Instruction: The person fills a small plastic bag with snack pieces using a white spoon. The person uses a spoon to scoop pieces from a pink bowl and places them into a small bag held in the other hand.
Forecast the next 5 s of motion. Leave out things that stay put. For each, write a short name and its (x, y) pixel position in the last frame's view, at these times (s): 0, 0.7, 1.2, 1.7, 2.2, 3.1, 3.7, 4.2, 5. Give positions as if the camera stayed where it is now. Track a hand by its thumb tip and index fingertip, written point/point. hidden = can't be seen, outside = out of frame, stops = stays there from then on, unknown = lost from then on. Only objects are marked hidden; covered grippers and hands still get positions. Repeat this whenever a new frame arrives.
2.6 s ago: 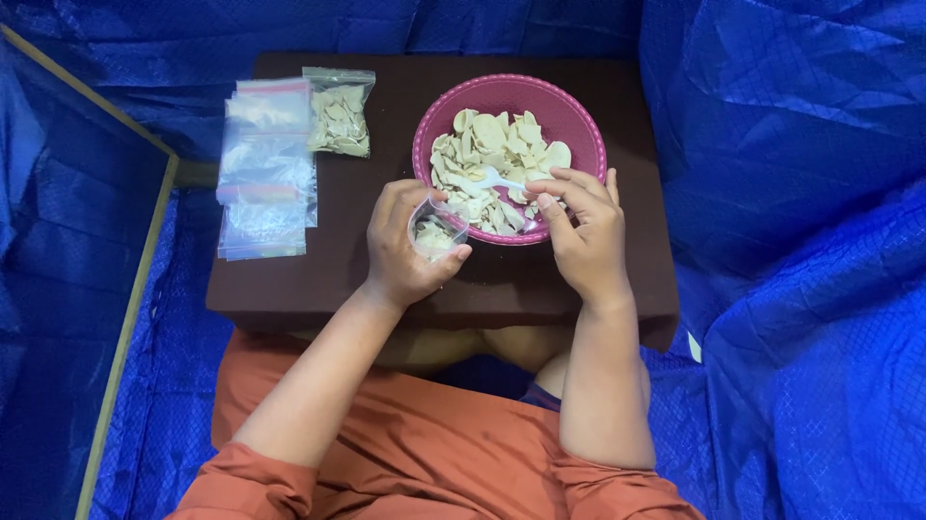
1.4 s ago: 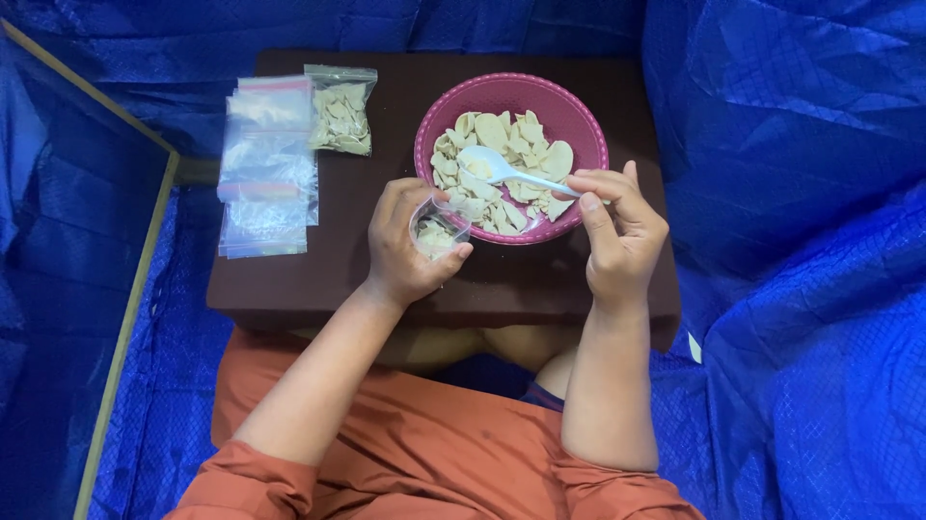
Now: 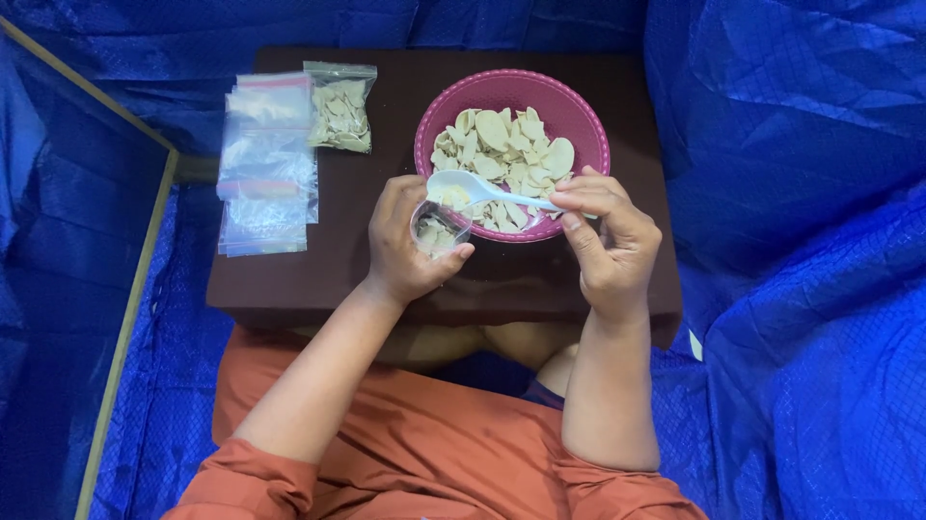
white plastic spoon: (496, 195) (489, 204) (482, 223) (533, 201) (558, 190) (543, 205) (535, 221) (529, 220) (526, 211)
small clear zip bag: (440, 233) (440, 233) (439, 240) (440, 229) (441, 228) (436, 243) (431, 245) (428, 243) (422, 243)
left hand: (483, 246)/(442, 201) (480, 246)/(447, 196) (478, 244)/(448, 194) (479, 246)/(449, 198) (483, 244)/(450, 200) (475, 248)/(441, 213) (474, 257)/(438, 221) (471, 253)/(436, 218) (464, 253)/(425, 211)
right hand: (563, 210)/(552, 198) (551, 208)/(545, 196) (540, 228)/(533, 217) (610, 208)/(595, 195) (615, 173)/(601, 167) (595, 194)/(572, 197) (586, 212)/(557, 213) (579, 213)/(552, 213) (569, 206)/(550, 201)

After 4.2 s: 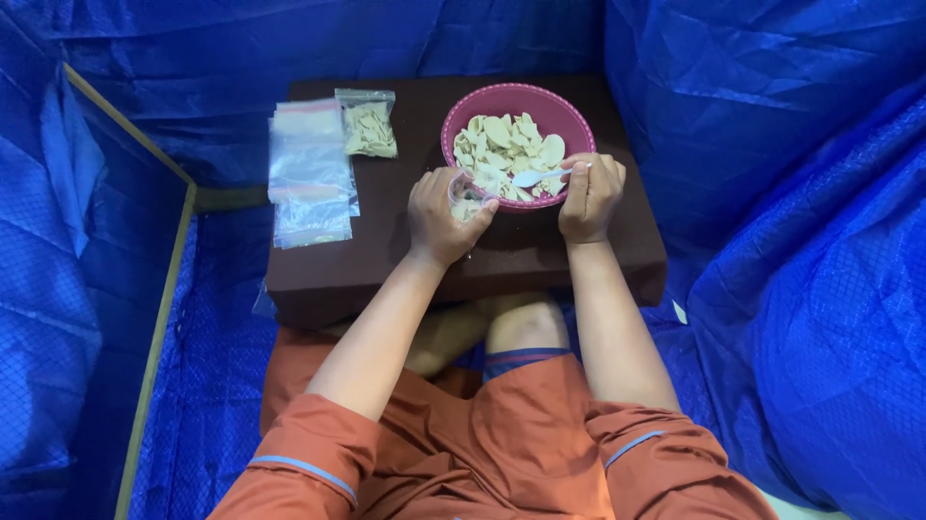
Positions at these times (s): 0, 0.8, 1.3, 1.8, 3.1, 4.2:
white plastic spoon: (544, 175) (541, 170) (540, 169) (542, 160) (557, 158) (521, 144)
right hand: (581, 161)/(559, 170) (573, 159)/(556, 163) (581, 151)/(558, 161) (563, 138)/(554, 162) (581, 143)/(566, 159) (560, 142)/(538, 147)

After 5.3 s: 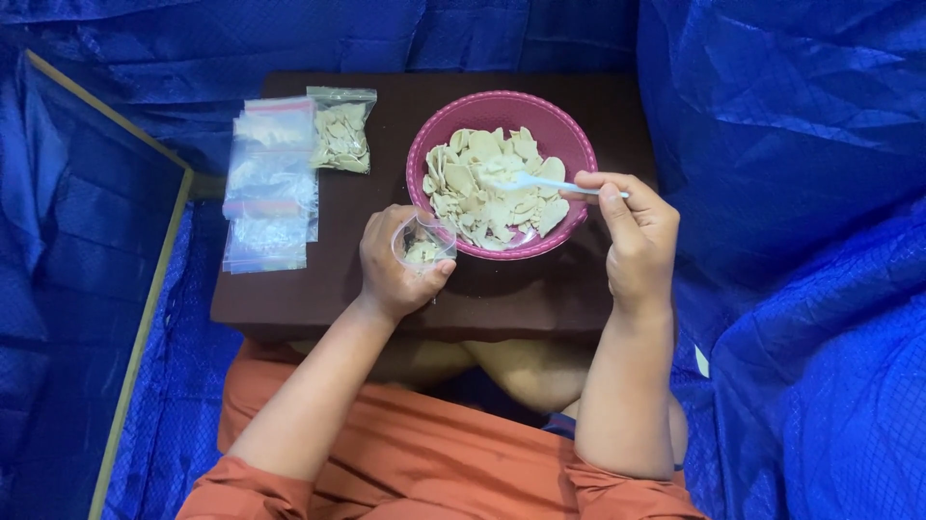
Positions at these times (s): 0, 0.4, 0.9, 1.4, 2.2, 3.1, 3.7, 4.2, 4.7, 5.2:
white plastic spoon: (538, 181) (537, 187) (541, 190) (546, 186) (501, 220) (535, 210) (525, 209) (520, 206) (512, 222) (487, 222)
right hand: (608, 184)/(577, 178) (610, 185)/(576, 181) (619, 185)/(583, 183) (613, 184)/(581, 182) (578, 229)/(546, 224) (582, 196)/(561, 205) (557, 199)/(542, 210) (543, 201)/(537, 211) (534, 208)/(534, 224) (509, 225)/(493, 220)

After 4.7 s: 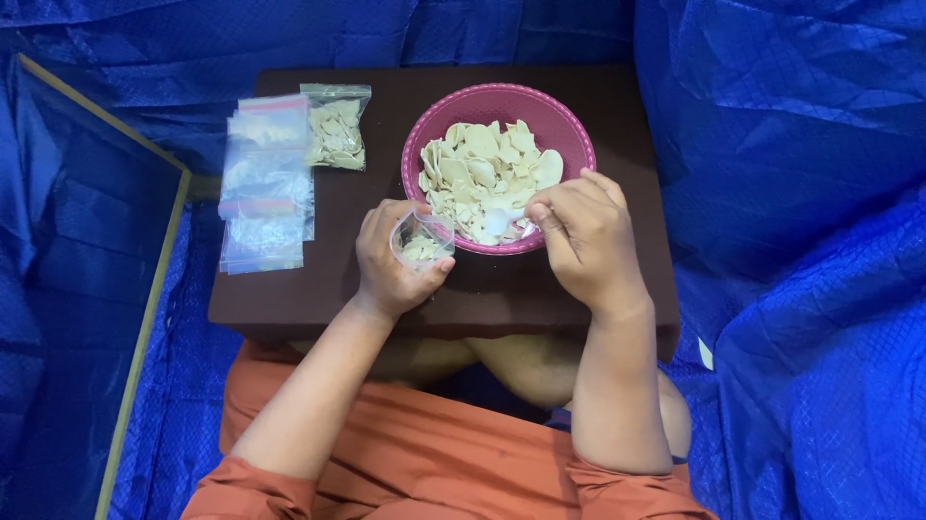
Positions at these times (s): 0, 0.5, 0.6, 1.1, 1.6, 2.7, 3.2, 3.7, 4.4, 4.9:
white plastic spoon: (509, 217) (484, 217) (484, 209) (502, 182) (540, 162) (528, 175) (492, 206) (501, 193) (521, 213) (490, 224)
right hand: (531, 202)/(532, 219) (506, 220)/(490, 215) (511, 215)/(494, 210) (558, 187)/(533, 181) (608, 179)/(583, 167) (599, 182)/(570, 177) (559, 224)/(532, 212) (571, 207)/(548, 198) (551, 209)/(535, 201) (516, 215)/(501, 220)

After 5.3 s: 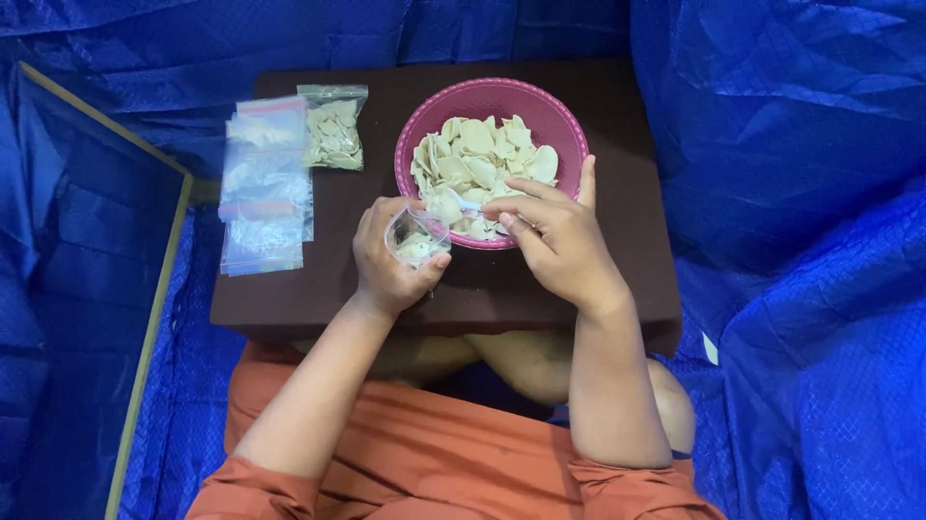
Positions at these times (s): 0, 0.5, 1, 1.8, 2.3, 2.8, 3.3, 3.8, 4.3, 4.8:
white plastic spoon: (469, 205) (485, 190) (519, 170) (506, 189) (462, 207) (471, 194) (497, 197) (527, 193) (516, 199) (511, 199)
right hand: (507, 212)/(489, 213) (542, 194)/(518, 193) (585, 176)/(556, 175) (579, 195)/(549, 194) (525, 235)/(502, 221) (528, 239)/(511, 215) (543, 211)/(525, 196) (560, 187)/(541, 190) (548, 188)/(531, 193) (543, 191)/(527, 197)

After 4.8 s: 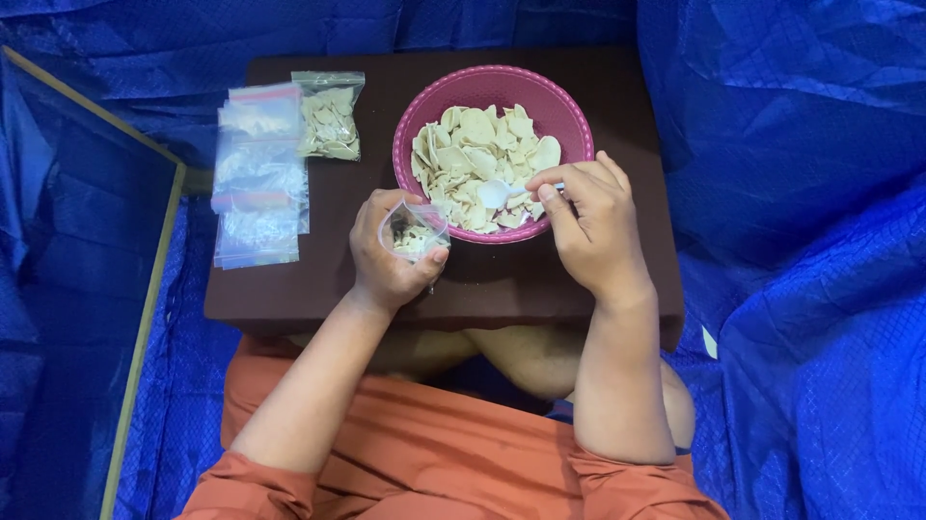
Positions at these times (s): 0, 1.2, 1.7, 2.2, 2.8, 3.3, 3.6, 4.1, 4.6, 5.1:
white plastic spoon: (512, 192) (479, 193) (523, 167) (524, 173) (525, 168) (527, 169) (529, 170) (482, 196) (518, 175) (498, 199)
right hand: (545, 184)/(529, 190) (525, 195)/(503, 199) (596, 171)/(566, 173) (595, 172)/(564, 174) (594, 170)/(566, 173) (600, 167)/(567, 173) (595, 168)/(565, 174) (555, 210)/(529, 206) (567, 184)/(545, 186) (524, 202)/(510, 206)

